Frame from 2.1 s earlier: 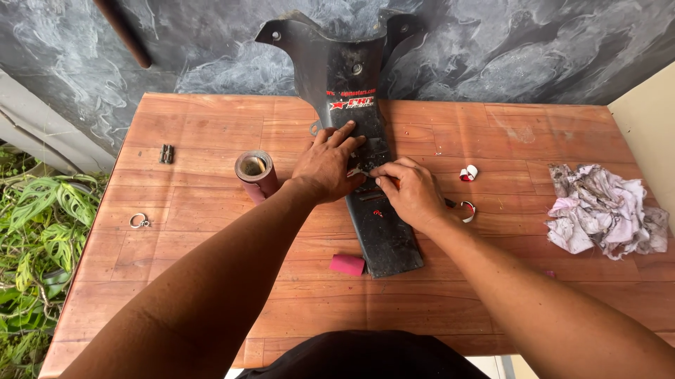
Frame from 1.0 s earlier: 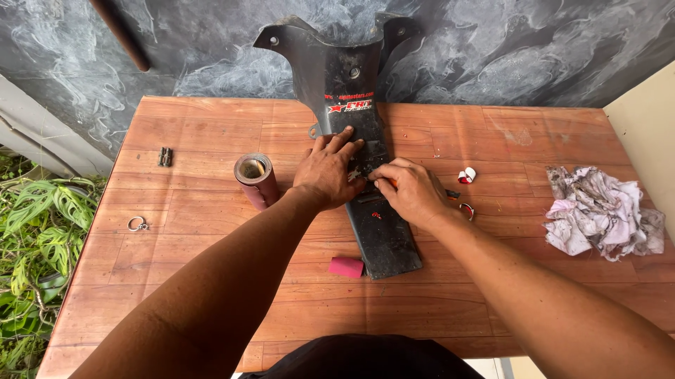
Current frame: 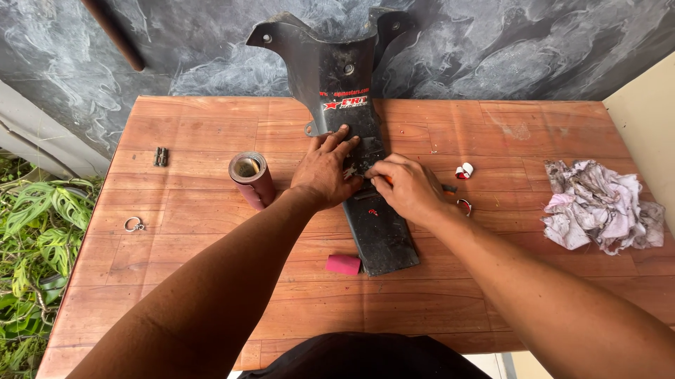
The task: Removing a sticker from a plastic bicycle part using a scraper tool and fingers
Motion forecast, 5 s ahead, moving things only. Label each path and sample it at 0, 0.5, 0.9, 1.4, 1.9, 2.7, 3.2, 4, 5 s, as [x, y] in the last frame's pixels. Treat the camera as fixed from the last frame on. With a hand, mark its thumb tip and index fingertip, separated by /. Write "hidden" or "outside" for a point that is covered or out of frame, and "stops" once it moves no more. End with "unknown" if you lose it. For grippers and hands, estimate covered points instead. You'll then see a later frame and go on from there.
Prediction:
black plastic fender: [356, 147] [354, 149] [355, 150] [354, 146] [387, 157] [398, 155] stops
orange utility knife: [406, 182] [402, 190] [399, 192] [394, 168] [431, 184] [443, 187] [441, 184] [435, 175] [448, 182]
left hand: [360, 182]/[356, 140] [359, 178]/[356, 140] [359, 176]/[355, 141] [359, 173]/[331, 132] [395, 195]/[376, 141] [393, 179]/[381, 150] [375, 178]/[360, 148] [363, 181]/[356, 160] [396, 196]/[391, 172]
right hand: [375, 178]/[369, 175] [371, 179]/[364, 175] [369, 178]/[365, 171] [371, 182]/[383, 161] [403, 199]/[411, 176] [429, 176]/[422, 171] [411, 179]/[401, 161] [419, 162]/[411, 155] [408, 179]/[409, 178]

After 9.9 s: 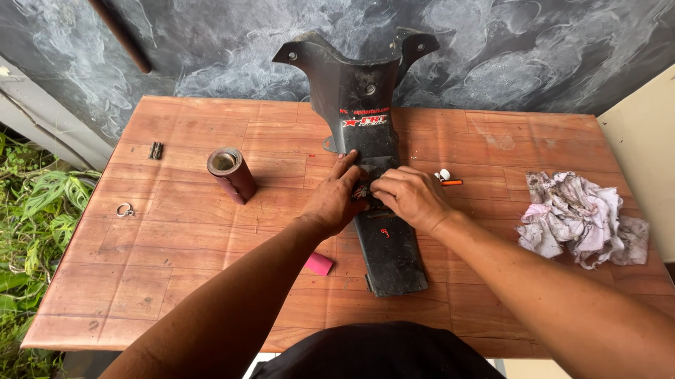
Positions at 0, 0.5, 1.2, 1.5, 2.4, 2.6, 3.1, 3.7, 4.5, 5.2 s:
orange utility knife: [416, 186] [413, 197] [417, 200] [413, 198] [414, 198] [414, 195] [415, 189] [414, 184] [413, 183] [408, 193]
left hand: [369, 206]/[363, 182] [369, 206]/[363, 183] [368, 205]/[367, 189] [366, 207]/[364, 195] [368, 205]/[363, 181] [368, 206]/[363, 185] [369, 205]/[363, 188] [367, 204]/[363, 190] [368, 204]/[363, 187] [368, 204]/[362, 174]
right hand: [378, 189]/[373, 191] [378, 186]/[378, 184] [377, 194]/[378, 195] [377, 203]/[374, 202] [374, 189]/[376, 192] [375, 189]/[376, 192] [373, 190]/[374, 192] [373, 192]/[376, 194] [374, 191]/[372, 194] [367, 188]/[367, 186]

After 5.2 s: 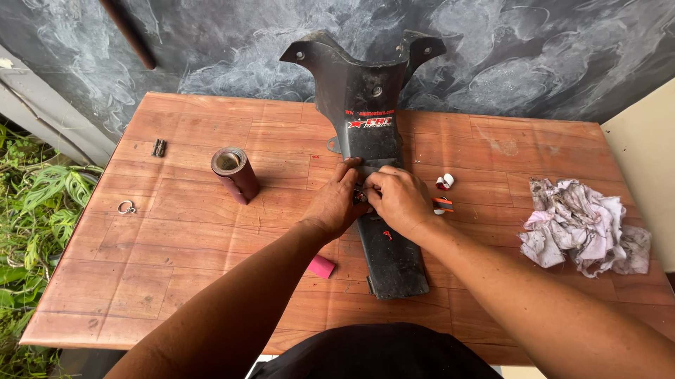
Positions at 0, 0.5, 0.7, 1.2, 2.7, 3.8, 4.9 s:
left hand: [369, 207]/[364, 177] [370, 210]/[358, 190] [371, 210]/[362, 184] [365, 213]/[362, 178] [364, 211]/[358, 187] [364, 211]/[354, 196] [365, 208]/[358, 191]
right hand: [369, 191]/[369, 189] [371, 192]/[370, 195] [372, 192]/[370, 195] [377, 195]/[378, 195] [374, 190]/[374, 188] [367, 197]/[369, 200] [373, 198]/[378, 201]

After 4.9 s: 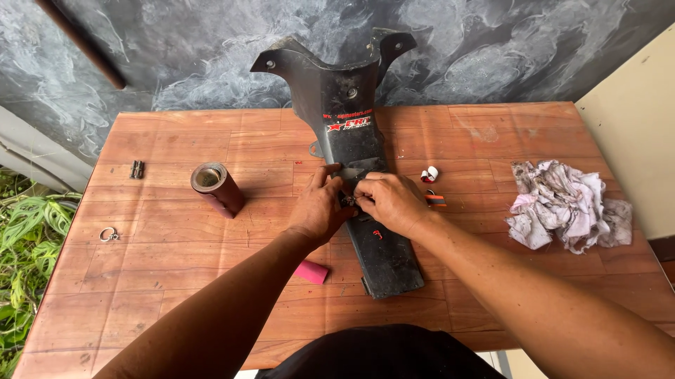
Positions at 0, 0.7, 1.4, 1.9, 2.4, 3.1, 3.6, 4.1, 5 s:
orange utility knife: [401, 200] [404, 192] [404, 201] [398, 203] [416, 193] [415, 201] [407, 207] [399, 198] [415, 200]
left hand: [354, 208]/[345, 193] [350, 218]/[347, 178] [352, 217]/[348, 179] [352, 200]/[347, 196] [324, 171]/[330, 156] [360, 207]/[349, 167] [355, 208]/[344, 159] stops
right hand: [361, 198]/[366, 201] [363, 203]/[366, 208] [362, 197]/[366, 202] [363, 199]/[361, 196] [402, 188]/[400, 182] [410, 191]/[407, 190] [371, 207]/[368, 204] [372, 186]/[371, 181] [393, 195]/[392, 186]

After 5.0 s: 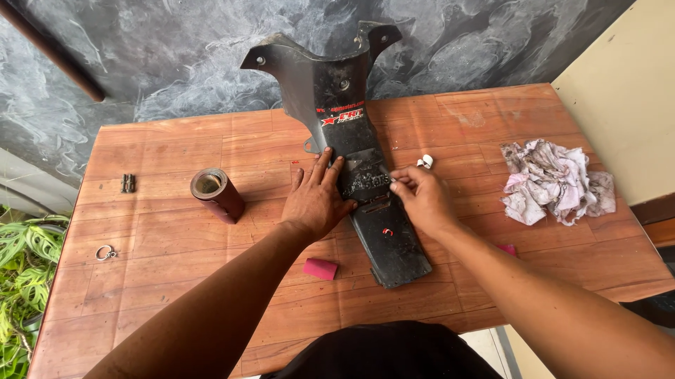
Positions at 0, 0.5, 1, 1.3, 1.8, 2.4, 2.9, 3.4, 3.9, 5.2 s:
black plastic fender: [358, 159] [359, 159] [358, 162] [352, 173] [344, 180] [348, 184] [346, 182] stops
orange utility knife: [413, 191] [412, 189] [400, 190] [394, 208] [416, 182] [428, 160] [421, 167] stops
left hand: [357, 205]/[342, 158] [356, 205]/[351, 164] [348, 173]/[331, 131] [356, 170]/[330, 123] [381, 198]/[326, 124] [379, 199]/[333, 129] [379, 193]/[329, 134] [391, 163]/[333, 135] stops
right hand: [391, 187]/[389, 178] [401, 184]/[401, 176] [358, 212]/[389, 170] [360, 232]/[383, 200] [403, 179]/[398, 173] [398, 155]/[397, 150] [397, 160]/[394, 157] [398, 160]/[392, 160] [396, 162]/[390, 163] [396, 165]/[395, 175]

